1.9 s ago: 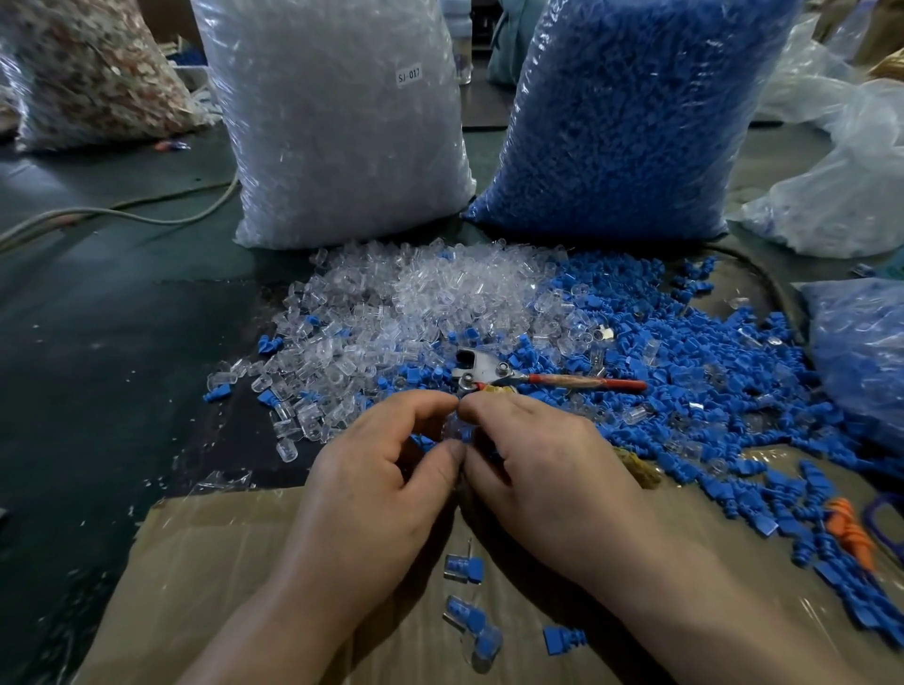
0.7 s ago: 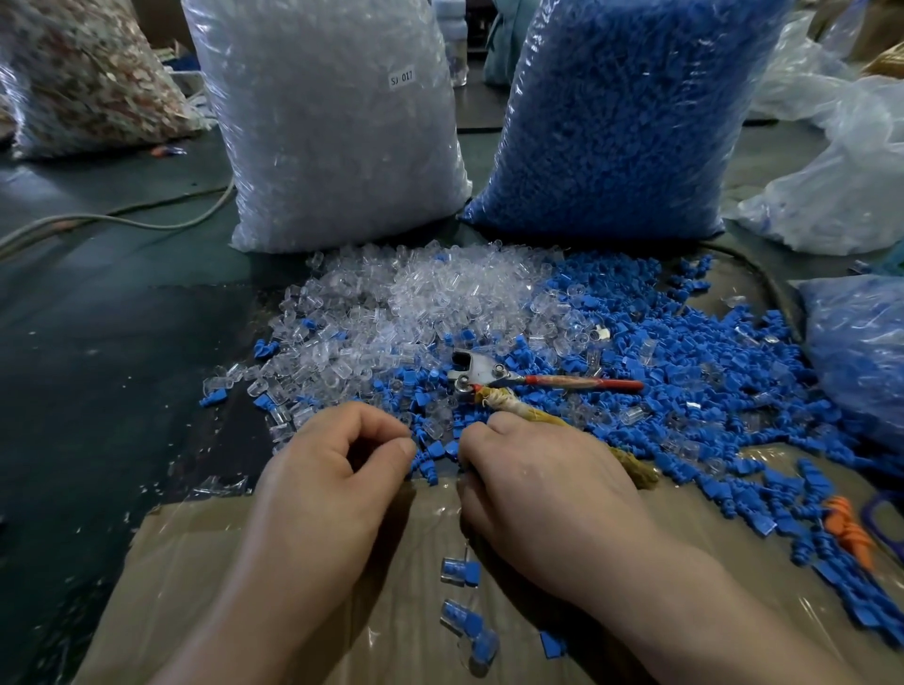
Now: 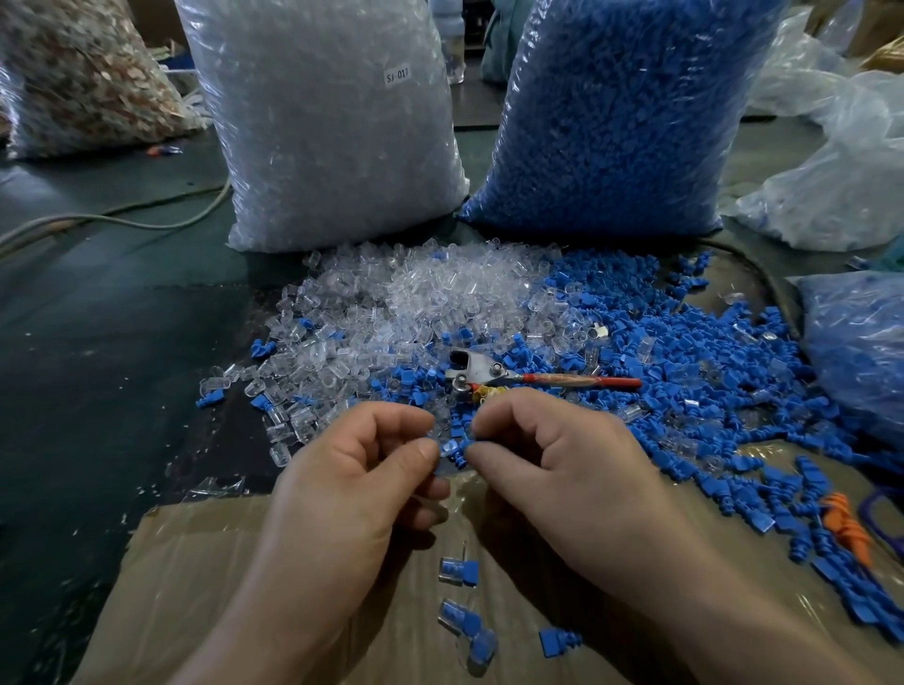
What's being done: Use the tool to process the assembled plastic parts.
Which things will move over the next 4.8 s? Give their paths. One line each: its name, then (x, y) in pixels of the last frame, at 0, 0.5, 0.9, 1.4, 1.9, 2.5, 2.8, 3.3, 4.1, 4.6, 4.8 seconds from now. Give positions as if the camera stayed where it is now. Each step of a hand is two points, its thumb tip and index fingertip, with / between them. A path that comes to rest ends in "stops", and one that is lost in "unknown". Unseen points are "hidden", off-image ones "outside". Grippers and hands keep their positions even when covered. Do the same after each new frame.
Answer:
pliers with red and yellow taped handles: (533, 384) (533, 384) (533, 384) (524, 392) (524, 398) (501, 403) (488, 427) (493, 436) (547, 396) stops
blue and clear plastic part: (452, 449) (451, 449) (449, 451) (435, 446) (427, 436) (391, 402) (389, 405) (397, 413) (458, 453) (472, 468) (453, 516)
left hand: (428, 442)/(436, 424) (446, 451)/(455, 433) (442, 464)/(452, 460) (430, 460)/(427, 448) (423, 452)/(420, 447) (387, 418)/(384, 407) (387, 426)/(388, 411) (394, 431)/(397, 418) (456, 463)/(465, 439) (485, 474)/(470, 465) (463, 526)/(456, 495)
right hand: (465, 446)/(468, 433) (458, 449)/(446, 456) (445, 490)/(436, 446) (516, 434)/(538, 337) (518, 438)/(527, 369) (532, 470)/(499, 363) (519, 485)/(478, 380) (513, 484)/(486, 412) (458, 460)/(463, 469) (472, 451)/(485, 505) (473, 481)/(506, 511)

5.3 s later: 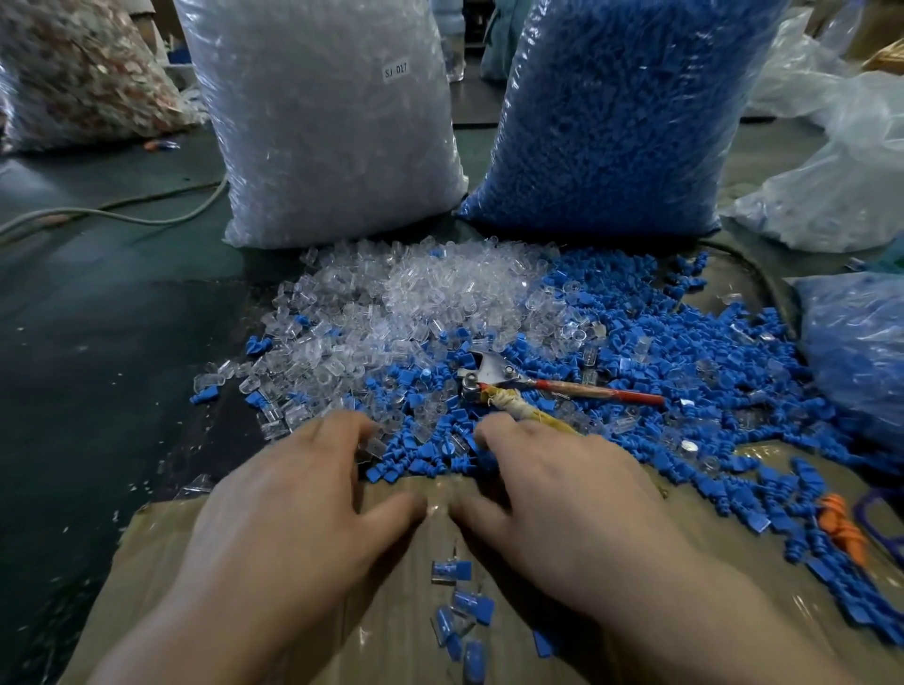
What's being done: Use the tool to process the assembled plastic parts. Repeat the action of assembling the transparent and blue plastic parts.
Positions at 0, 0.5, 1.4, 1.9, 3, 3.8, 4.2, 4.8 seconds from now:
left hand: (446, 483)/(404, 408) (441, 455)/(444, 415) (419, 450)/(428, 414) (443, 462)/(444, 436) (409, 435)/(403, 431) (410, 433)/(418, 430) (422, 434)/(423, 410) (446, 448)/(455, 419)
right hand: (432, 489)/(466, 452) (438, 448)/(452, 445) (447, 423)/(462, 432) (440, 442)/(434, 428) (450, 453)/(441, 440) (464, 444)/(465, 446) (462, 426)/(443, 414) (451, 438)/(443, 422)

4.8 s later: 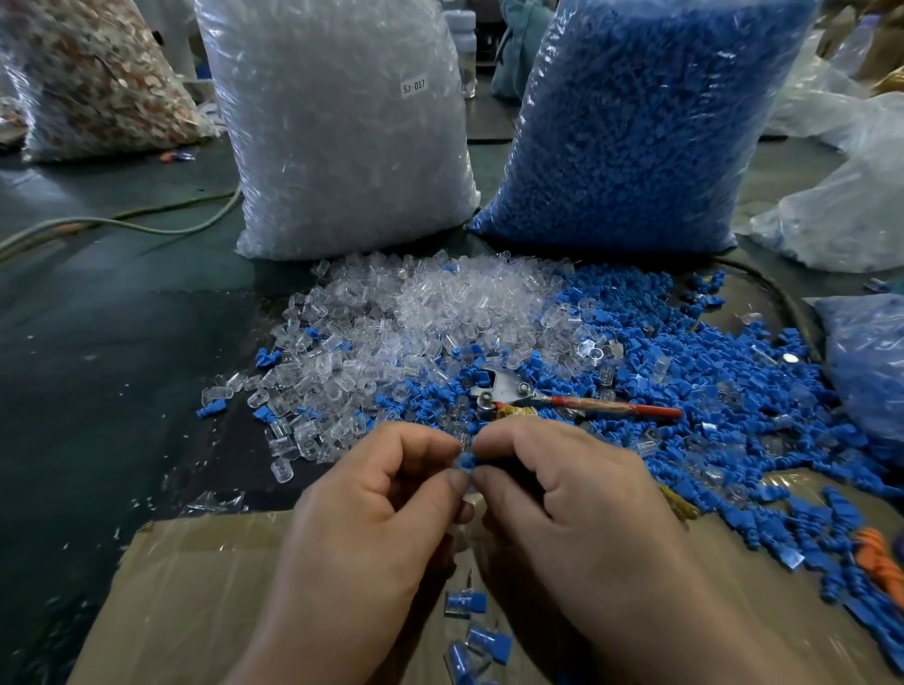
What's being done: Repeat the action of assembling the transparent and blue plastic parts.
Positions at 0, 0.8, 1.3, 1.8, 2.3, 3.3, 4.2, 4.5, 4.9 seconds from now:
pliers with red and yellow taped handles: (559, 408) (552, 420) (549, 388) (508, 464) (515, 464) (523, 458) (566, 416) stops
blue and clear plastic part: (465, 462) (448, 467) (421, 443) (413, 446) (419, 446) (412, 433) (466, 468) (465, 478) (470, 525)
left hand: (461, 475)/(472, 446) (443, 483)/(450, 466) (421, 459)/(422, 444) (417, 460)/(417, 436) (412, 467)/(422, 443) (399, 447)/(402, 437) (457, 455)/(459, 453) (456, 456)/(452, 491) (453, 531)/(444, 513)
right hand: (469, 466)/(460, 449) (536, 453)/(559, 363) (558, 438)/(564, 351) (534, 519)/(493, 412) (543, 524)/(493, 413) (545, 514)/(507, 415) (476, 504)/(477, 500) (455, 493)/(486, 522) (512, 489)/(559, 517)

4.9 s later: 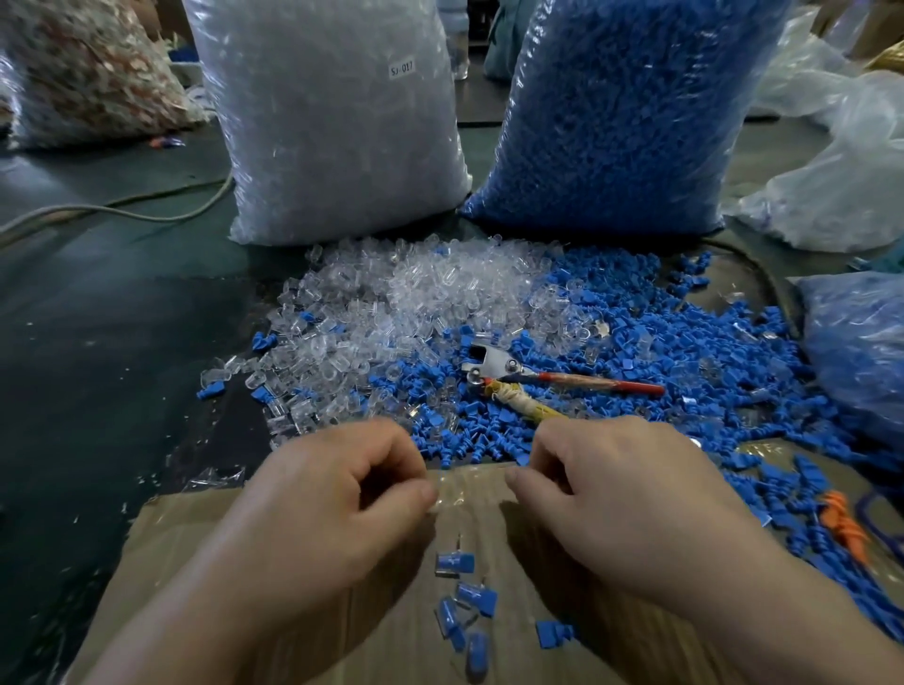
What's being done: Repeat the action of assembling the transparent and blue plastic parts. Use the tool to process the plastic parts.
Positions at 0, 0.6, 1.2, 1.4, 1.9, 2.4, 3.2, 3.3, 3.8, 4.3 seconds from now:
blue and clear plastic part: (458, 484) (464, 552) stops
left hand: (442, 490)/(435, 475) (457, 453)/(443, 383) (446, 456)/(447, 437) (453, 451)/(458, 419) (464, 460)/(459, 443) (446, 467)/(446, 452) (466, 501)/(444, 460) (474, 476)/(445, 441) (388, 419)/(343, 362) (391, 447)/(400, 394)
right hand: (499, 454)/(544, 479) (433, 444)/(461, 427) (465, 415)/(456, 402) (457, 423)/(463, 414) (460, 426)/(452, 403) (474, 409)/(468, 400) (445, 502)/(476, 447) (443, 466)/(474, 433) (473, 430)/(491, 430) (488, 436)/(471, 422)

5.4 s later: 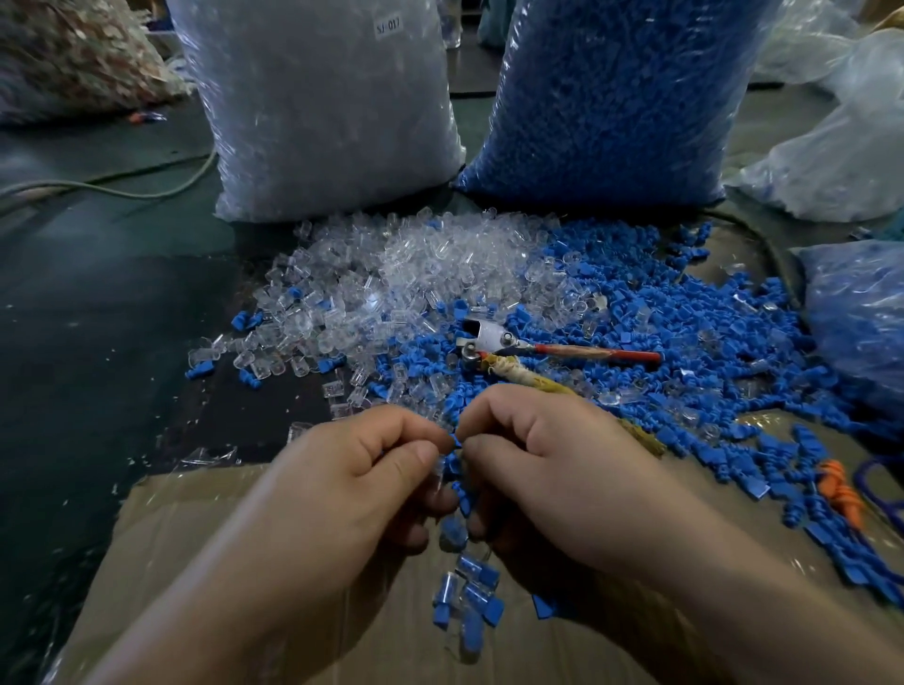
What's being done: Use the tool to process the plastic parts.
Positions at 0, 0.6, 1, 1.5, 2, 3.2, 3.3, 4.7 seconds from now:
pliers with red and yellow taped handles: (541, 363) (541, 363) (541, 363) (541, 363) (541, 363) (533, 306) (494, 351) (532, 356)
blue and clear plastic part: hidden (427, 405) (450, 404) (448, 410) (446, 407) (401, 385) (391, 372) (416, 403)
left hand: (427, 437)/(464, 436) (411, 419)/(439, 383) (426, 435)/(456, 397) (450, 416)/(460, 404) (452, 424)/(469, 386) (400, 394)/(399, 382) (389, 387)/(390, 371) (406, 416)/(415, 400)
right hand: (464, 436)/(456, 452) (506, 378)/(473, 376) (468, 401)/(446, 387) (453, 415)/(445, 406) (459, 406)/(442, 403) (540, 369)/(546, 305) (513, 417)/(507, 340) (518, 394)/(539, 322)

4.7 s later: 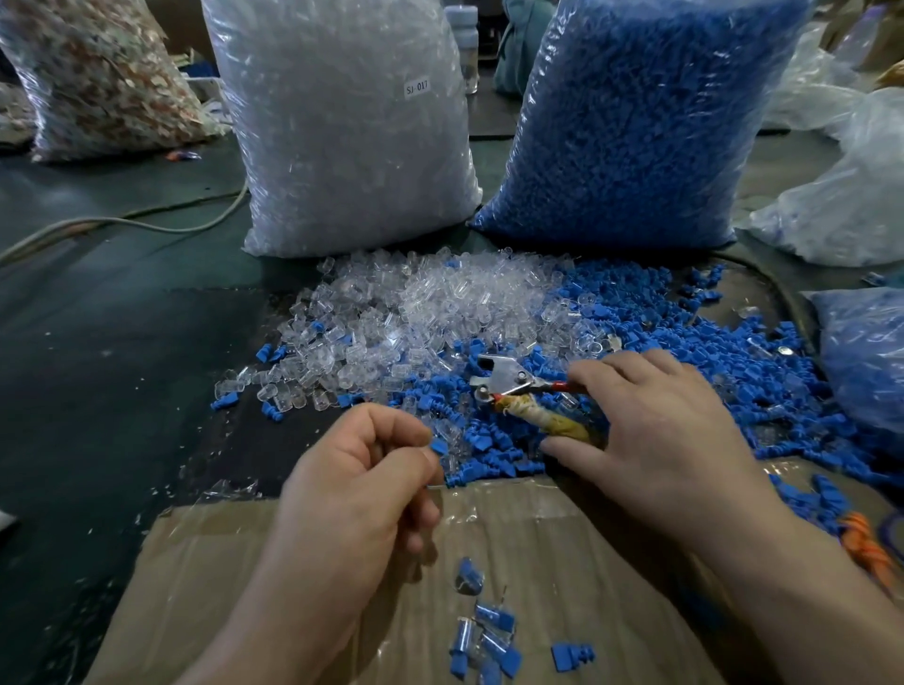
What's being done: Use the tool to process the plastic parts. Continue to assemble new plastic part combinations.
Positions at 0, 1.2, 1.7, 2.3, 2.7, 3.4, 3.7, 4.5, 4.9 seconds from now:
blue and clear plastic part: (438, 446) (494, 508) (501, 573) stops
blue and clear plastic part: hidden hidden hidden hidden (420, 436) (458, 434) (468, 447) (471, 449) (474, 452)
left hand: (427, 458)/(437, 444) (493, 512)/(489, 496) (489, 536)/(481, 496) (455, 463)/(458, 430) (435, 439)/(438, 432) (463, 451)/(453, 430) (467, 471)/(463, 432) (469, 470)/(467, 440) (481, 467)/(474, 448)
right hand: (536, 438)/(556, 365) (501, 488)/(534, 551) (438, 487)/(506, 431) (469, 447)/(496, 452) (495, 423)/(488, 426) (509, 432)/(486, 418) (499, 441)/(495, 440) (504, 426)/(490, 415) (484, 460)/(475, 438)

